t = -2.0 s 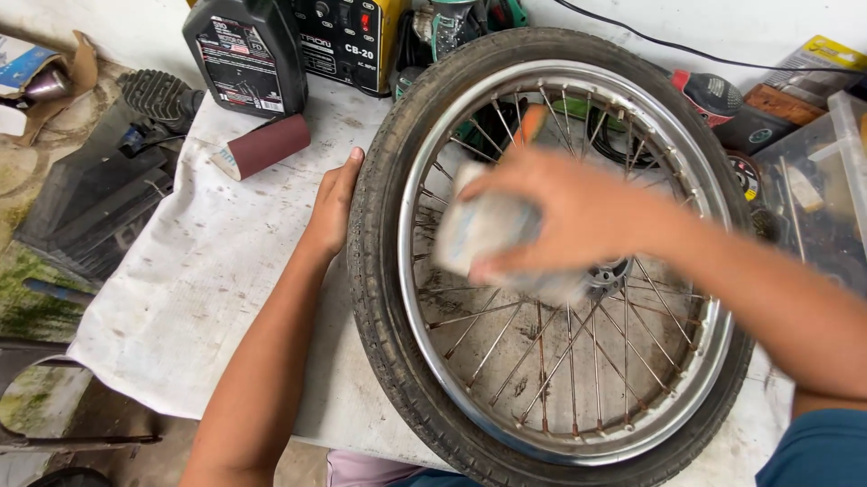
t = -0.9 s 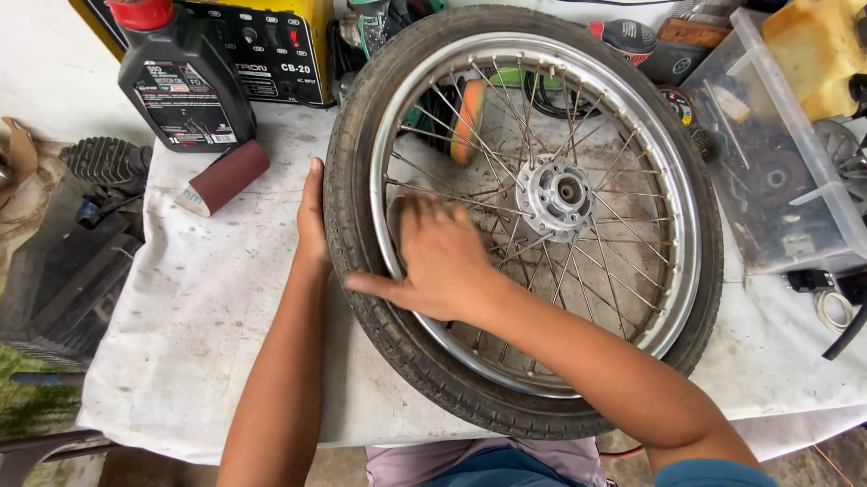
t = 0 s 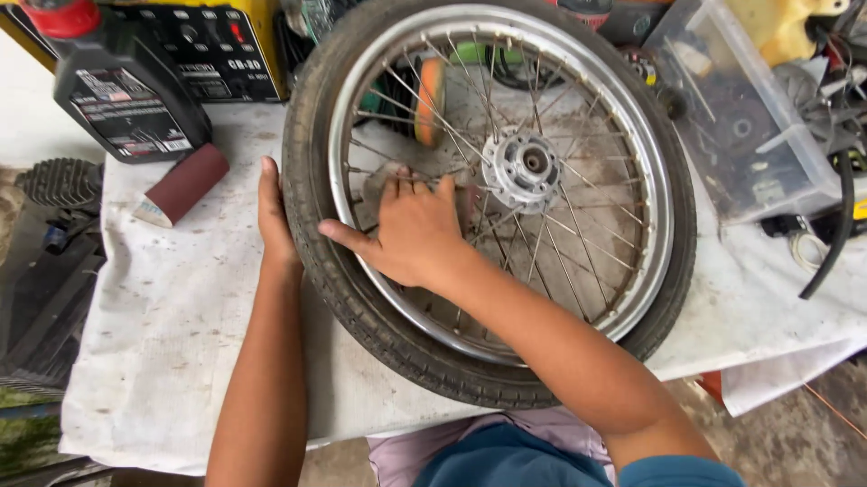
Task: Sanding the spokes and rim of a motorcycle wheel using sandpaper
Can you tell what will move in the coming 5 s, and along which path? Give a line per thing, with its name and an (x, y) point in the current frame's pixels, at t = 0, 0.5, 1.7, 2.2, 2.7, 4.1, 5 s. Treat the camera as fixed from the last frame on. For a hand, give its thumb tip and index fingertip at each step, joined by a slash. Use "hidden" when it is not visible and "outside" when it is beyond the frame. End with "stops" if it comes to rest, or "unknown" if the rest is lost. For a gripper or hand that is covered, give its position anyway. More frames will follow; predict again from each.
sandpaper sheet, maroon with grey backing: (425, 200) (427, 208) (391, 209) (400, 193) (392, 190) (456, 132) (493, 211)
left hand: (271, 147)/(325, 144) (277, 154)/(325, 145) (280, 163)/(316, 162) (279, 162)/(317, 160) (271, 157)/(318, 152) (277, 178)/(314, 189) (281, 150)/(326, 150)
right hand: (319, 228)/(394, 185) (301, 249)/(372, 208) (383, 223)/(373, 217) (394, 221)/(392, 219) (387, 221)/(380, 218) (465, 168)/(454, 184) (455, 241)/(441, 208)

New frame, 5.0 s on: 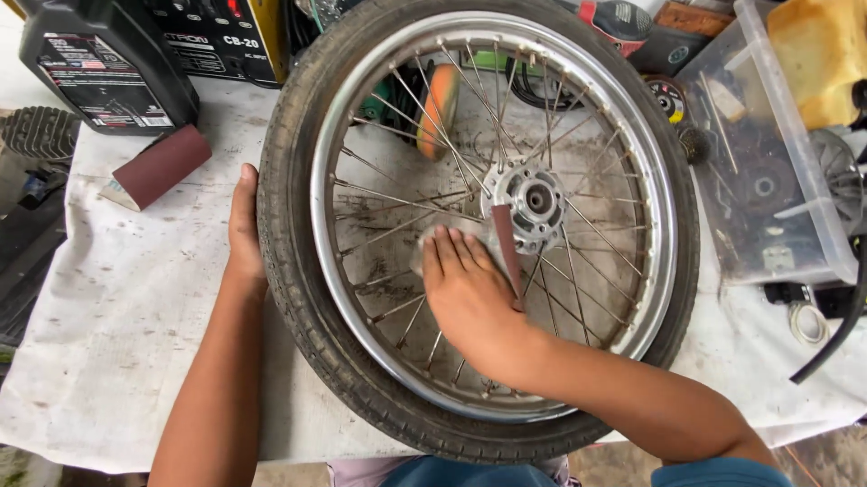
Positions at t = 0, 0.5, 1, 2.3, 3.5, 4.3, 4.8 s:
sandpaper sheet, maroon with grey backing: (481, 250) (465, 236) (471, 233) (444, 116) (472, 134) (517, 123) (508, 129)
right hand: (436, 276)/(426, 239) (421, 247)/(437, 216) (443, 279)/(444, 281) (399, 195)/(389, 147) (423, 236)/(422, 169) (456, 205)/(459, 149) (444, 232)/(465, 159)

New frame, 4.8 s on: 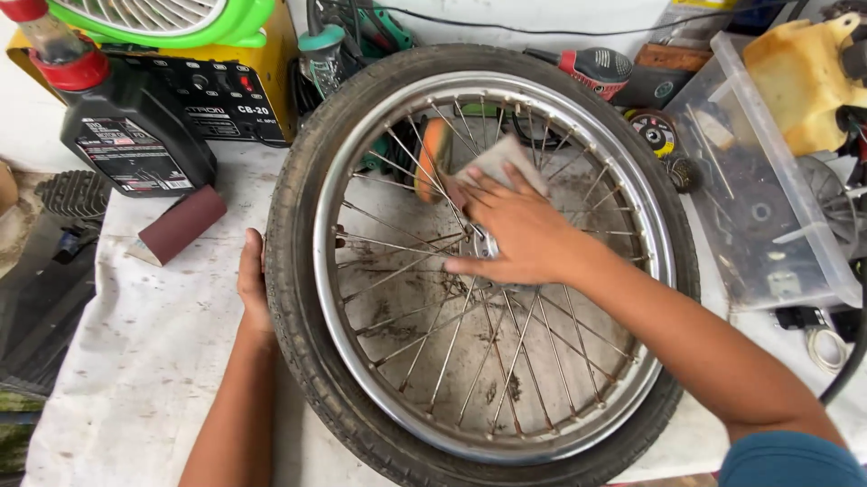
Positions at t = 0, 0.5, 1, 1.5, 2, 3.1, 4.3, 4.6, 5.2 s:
sandpaper sheet, maroon with grey backing: (496, 176) (488, 187) (450, 143) (453, 146) (437, 150) (428, 144) (463, 151) (474, 153) (484, 146)
left hand: (256, 226)/(316, 212) (257, 225)/(314, 211) (260, 226)/(310, 213) (262, 228)/(315, 216) (264, 227)/(312, 218) (268, 227)/(319, 221) (267, 227)/(318, 216) (266, 233)/(314, 219) (364, 187)/(329, 127)
right hand: (440, 274)/(459, 204) (403, 218)/(401, 168) (394, 201)/(383, 166) (400, 193)/(397, 173) (370, 190)/(372, 174) (417, 217)/(387, 178) (441, 242)/(413, 179) (451, 237)/(438, 189) (445, 229)/(465, 199)

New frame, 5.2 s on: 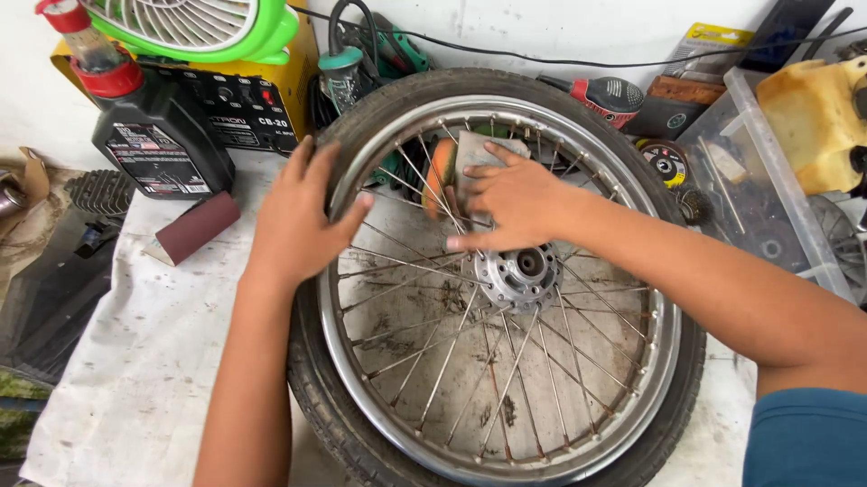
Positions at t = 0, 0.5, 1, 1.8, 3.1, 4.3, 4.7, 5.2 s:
sandpaper sheet, maroon with grey backing: (488, 169) (481, 165) (493, 173) (500, 194) (440, 170) (442, 180) (472, 49) (512, 172)
left hand: (368, 203)/(338, 144) (369, 211)/(346, 158) stops
right hand: (444, 248)/(468, 219) (475, 192)/(460, 158) (460, 168)/(472, 149) (492, 272)/(480, 198) (441, 191)/(439, 170) (450, 204)/(452, 204) (457, 66)/(473, 40) (497, 214)/(472, 190)

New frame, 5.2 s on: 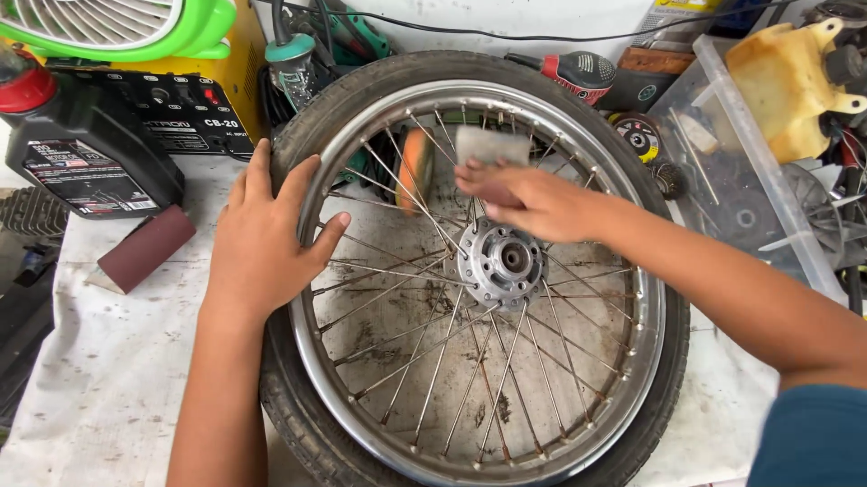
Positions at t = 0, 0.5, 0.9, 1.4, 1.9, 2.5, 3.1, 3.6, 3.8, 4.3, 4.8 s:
sandpaper sheet, maroon with grey backing: (492, 162) (469, 166) (490, 179) (480, 141) (481, 166) (485, 177) (508, 201) (509, 173) (506, 170) (558, 212) (526, 112)
right hand: (479, 209)/(449, 183) (447, 226)/(427, 191) (488, 209)/(453, 185) (478, 198)/(448, 172) (479, 234)/(448, 215) (440, 285)/(450, 204) (455, 287)/(451, 219) (465, 283)/(443, 231) (464, 281)/(444, 231) (547, 236)/(513, 196) (520, 165)/(477, 151)

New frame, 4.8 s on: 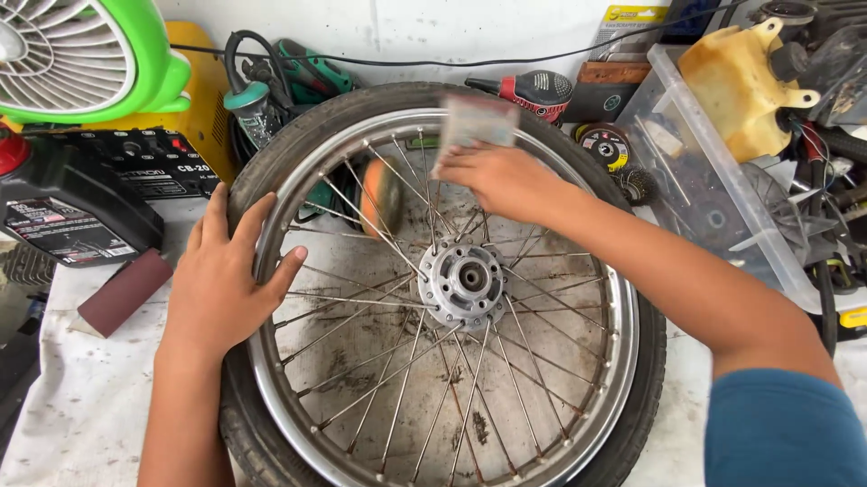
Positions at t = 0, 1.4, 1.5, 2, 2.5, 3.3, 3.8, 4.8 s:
sandpaper sheet, maroon with grey backing: (477, 135) (462, 138) (453, 148) (452, 179) (452, 180) (455, 166) (447, 172) (455, 142)
right hand: (478, 185)/(434, 175) (455, 181)/(447, 178) (453, 192)/(449, 191) (455, 222)/(446, 217) (448, 214)/(446, 218) (453, 213)/(445, 213) (440, 213)/(427, 212) (441, 200)/(431, 190)

